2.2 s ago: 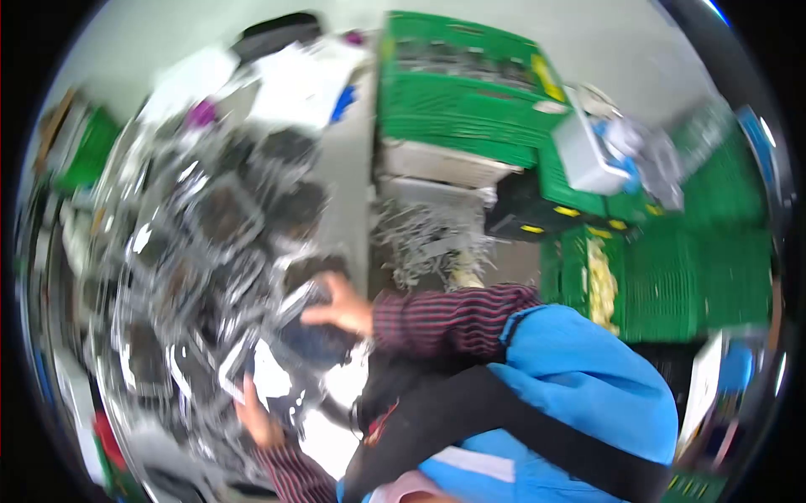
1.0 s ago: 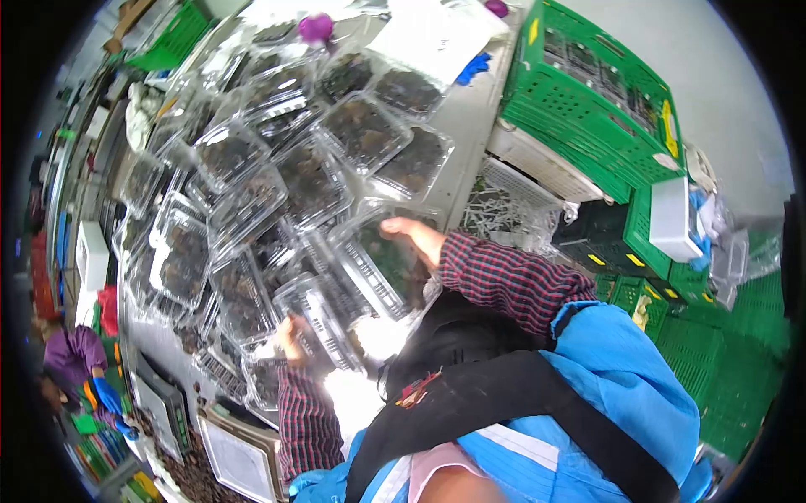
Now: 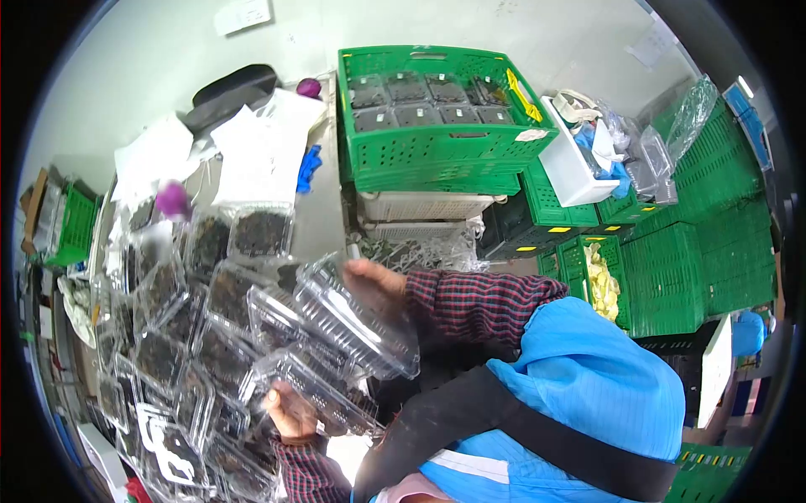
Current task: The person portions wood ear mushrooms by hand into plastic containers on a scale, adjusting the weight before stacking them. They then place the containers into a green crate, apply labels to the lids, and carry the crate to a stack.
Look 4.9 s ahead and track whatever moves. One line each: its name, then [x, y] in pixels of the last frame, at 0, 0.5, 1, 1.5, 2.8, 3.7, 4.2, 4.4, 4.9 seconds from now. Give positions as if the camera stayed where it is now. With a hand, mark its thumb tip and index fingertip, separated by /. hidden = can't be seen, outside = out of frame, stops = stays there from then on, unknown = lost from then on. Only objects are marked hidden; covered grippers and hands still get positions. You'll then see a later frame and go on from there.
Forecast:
clear plastic mushroom containers: [315, 387] [407, 94] [406, 82] [366, 94] hidden hidden hidden hidden hidden
clear plastic mushroom containers: [358, 317] [456, 80] [448, 77] [485, 72] hidden hidden hidden hidden hidden
clear plastic mushroom containers: hidden hidden hidden hidden [309, 364] [171, 440] [175, 398] [178, 399] [260, 390]
clear plastic mushroom containers: hidden hidden hidden hidden hidden [141, 286] [173, 314] [190, 316] [255, 296]
left hand: [263, 392]/[279, 374] [382, 64]/[393, 73] [394, 55]/[401, 63] [364, 67]/[346, 71] [322, 382]/[317, 403] [195, 449]/[191, 445] [190, 410]/[189, 409] [199, 412]/[188, 409] [261, 419]/[272, 418]
right hand: [347, 260]/[326, 280] [459, 48]/[442, 56] [455, 54]/[447, 62] [475, 59]/[478, 47] [340, 90]/[333, 80] [142, 266]/[139, 269] [165, 297]/[162, 298] [182, 301]/[178, 298] [256, 270]/[254, 291]

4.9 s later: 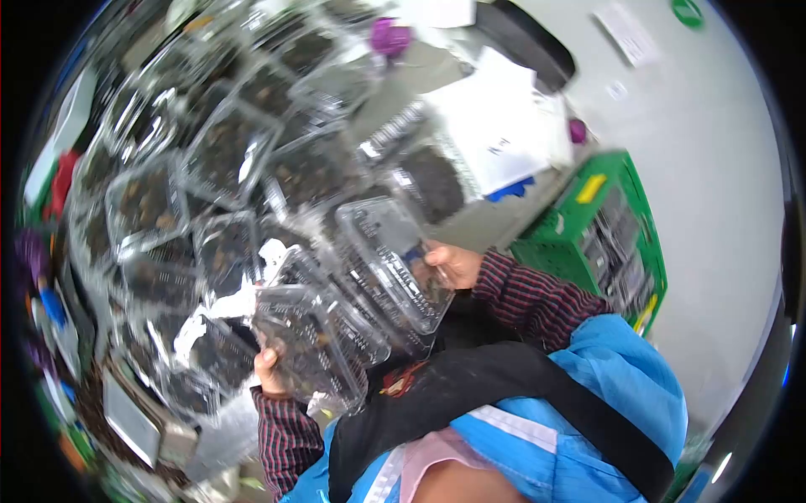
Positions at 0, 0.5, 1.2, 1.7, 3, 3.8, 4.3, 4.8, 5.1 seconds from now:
clear plastic mushroom containers: [309, 350] [559, 258] [622, 251] [597, 241] hidden [589, 236] stops
clear plastic mushroom containers: [393, 264] [651, 293] [660, 295] [649, 316] hidden hidden hidden hidden hidden
white sheet of sticker labels: [491, 132] [491, 132] [491, 132] [491, 132] [491, 132] [579, 148] [577, 163] [590, 169] [593, 179]
left hand: [267, 347]/[275, 349] [540, 234]/[536, 237] [622, 246]/[609, 235] [591, 240]/[587, 215] [521, 169]/[503, 161] [555, 130]/[545, 113] [569, 147]/[552, 100] [597, 171]/[600, 160] [620, 172]/[614, 163]
right hand: [429, 260]/[391, 249] [620, 287]/[602, 267] [637, 293]/[633, 280] [621, 327]/[629, 321] [522, 135]/[520, 120] [654, 142]/[623, 123] [619, 179]/[623, 151] [624, 187]/[619, 171] [639, 178]/[637, 165]

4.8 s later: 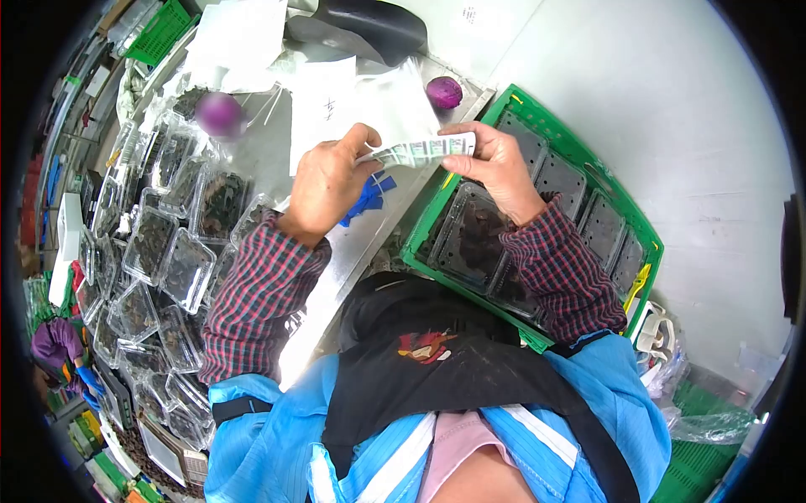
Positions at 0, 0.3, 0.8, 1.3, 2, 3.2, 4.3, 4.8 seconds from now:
white sheet of sticker labels: [403, 153] [386, 172] [359, 219] [361, 212] [348, 256] [470, 278] [491, 276] [476, 268]
left hand: [377, 161]/[371, 144] [370, 154]/[362, 145] [370, 164]/[364, 169] [369, 173]/[369, 172] [301, 215]/[303, 215] [516, 215]/[508, 214] [540, 227]/[529, 228] [435, 204]/[407, 190]
right hand: [446, 160]/[440, 136] [457, 133]/[456, 111] [419, 150]/[407, 134] [428, 155]/[413, 67] [565, 132]/[598, 81] [616, 221]/[621, 196] [604, 238]/[608, 231] [559, 231]/[571, 198]

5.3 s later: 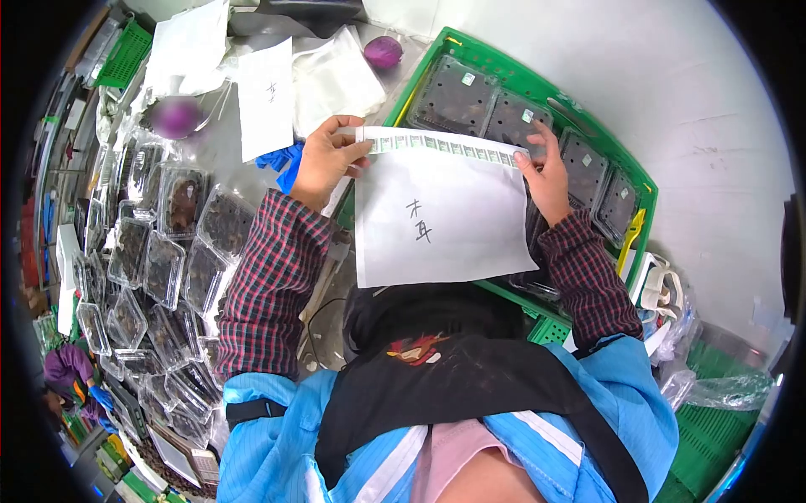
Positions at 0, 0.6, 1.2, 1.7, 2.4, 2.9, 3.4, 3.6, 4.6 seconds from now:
white sheet of sticker labels: [441, 210] [446, 212] [454, 231] [437, 238] [386, 203] [270, 128] stops
green plastic crate: [529, 170] [529, 170] [529, 170] [529, 170] [529, 170] [529, 170] [529, 170] [529, 170] [537, 203]
left hand: [372, 143]/[365, 127] [383, 149]/[380, 135] [366, 153]/[353, 160] [360, 137]/[375, 155] [263, 138]/[283, 146] [173, 192]/[160, 187] [277, 146]/[273, 129] [346, 141]/[342, 123] [397, 143]/[386, 132]
right hand: [518, 157]/[536, 125] [520, 162]/[531, 130] [526, 144]/[536, 107] [388, 146]/[356, 101] [433, 135]/[480, 39] [463, 152]/[458, 97] [565, 208]/[584, 170] [568, 232]/[578, 192] [625, 260]/[627, 256]

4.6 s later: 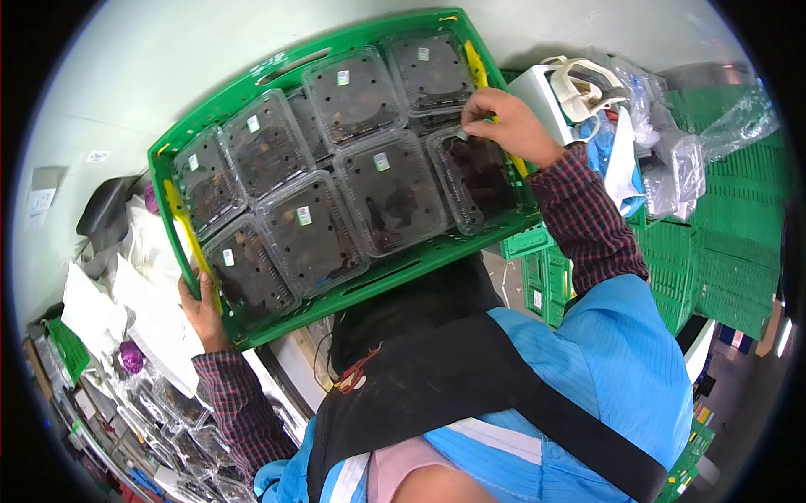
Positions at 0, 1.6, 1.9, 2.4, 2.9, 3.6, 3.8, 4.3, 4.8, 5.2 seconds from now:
green plastic crate: [338, 174] [574, 390] [584, 439] [603, 473] [607, 475] [650, 444] [664, 430] [620, 441] [620, 440] [622, 428]
left hand: [201, 274]/[196, 267] [511, 292]/[501, 276] [616, 366]/[617, 364] [628, 433]/[628, 430] [621, 444]/[621, 441] [670, 420]/[669, 415] [692, 411]/[692, 406] [656, 444]/[657, 440] [664, 440]/[666, 434] [675, 415]/[679, 411]
right hand: [469, 131]/[470, 123] [584, 448]/[585, 443] [560, 494]/[562, 491] outside outside [632, 484]/[630, 484] [655, 471]/[654, 470] [593, 494]/[596, 491] [595, 494]/[598, 491] [602, 485]/[605, 482]

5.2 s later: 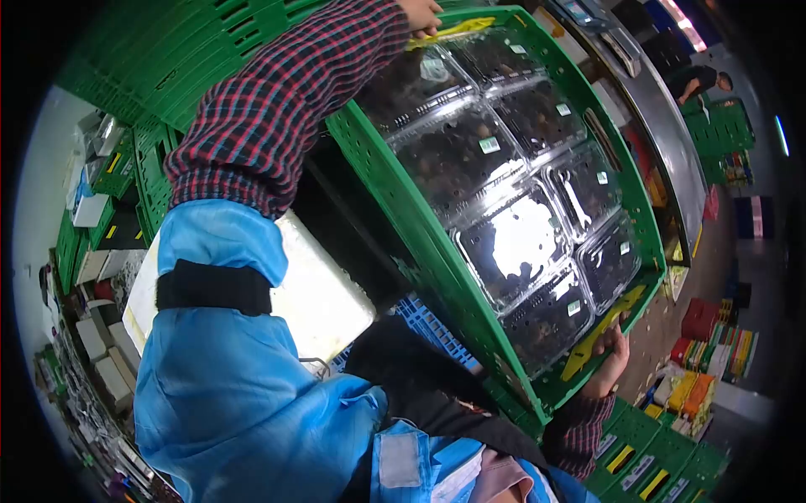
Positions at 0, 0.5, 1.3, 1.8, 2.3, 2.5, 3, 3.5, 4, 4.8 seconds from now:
green plastic crate: [510, 195] [471, 193] [471, 210] [490, 183] [495, 165] [495, 165] [495, 165] hidden hidden hidden
left hand: [429, 24]/[436, 14] [428, 18]/outside [491, 328]/[476, 284] [543, 423]/[550, 410] unknown
right hand: [621, 328]/[623, 311] [623, 321]/[628, 307] [589, 364]/[594, 354] [537, 414]/[559, 394] [517, 447]/[529, 449] outside [202, 485]/[191, 484] [164, 448]/[157, 444] [118, 415]/[113, 408] [73, 338]/[73, 336]

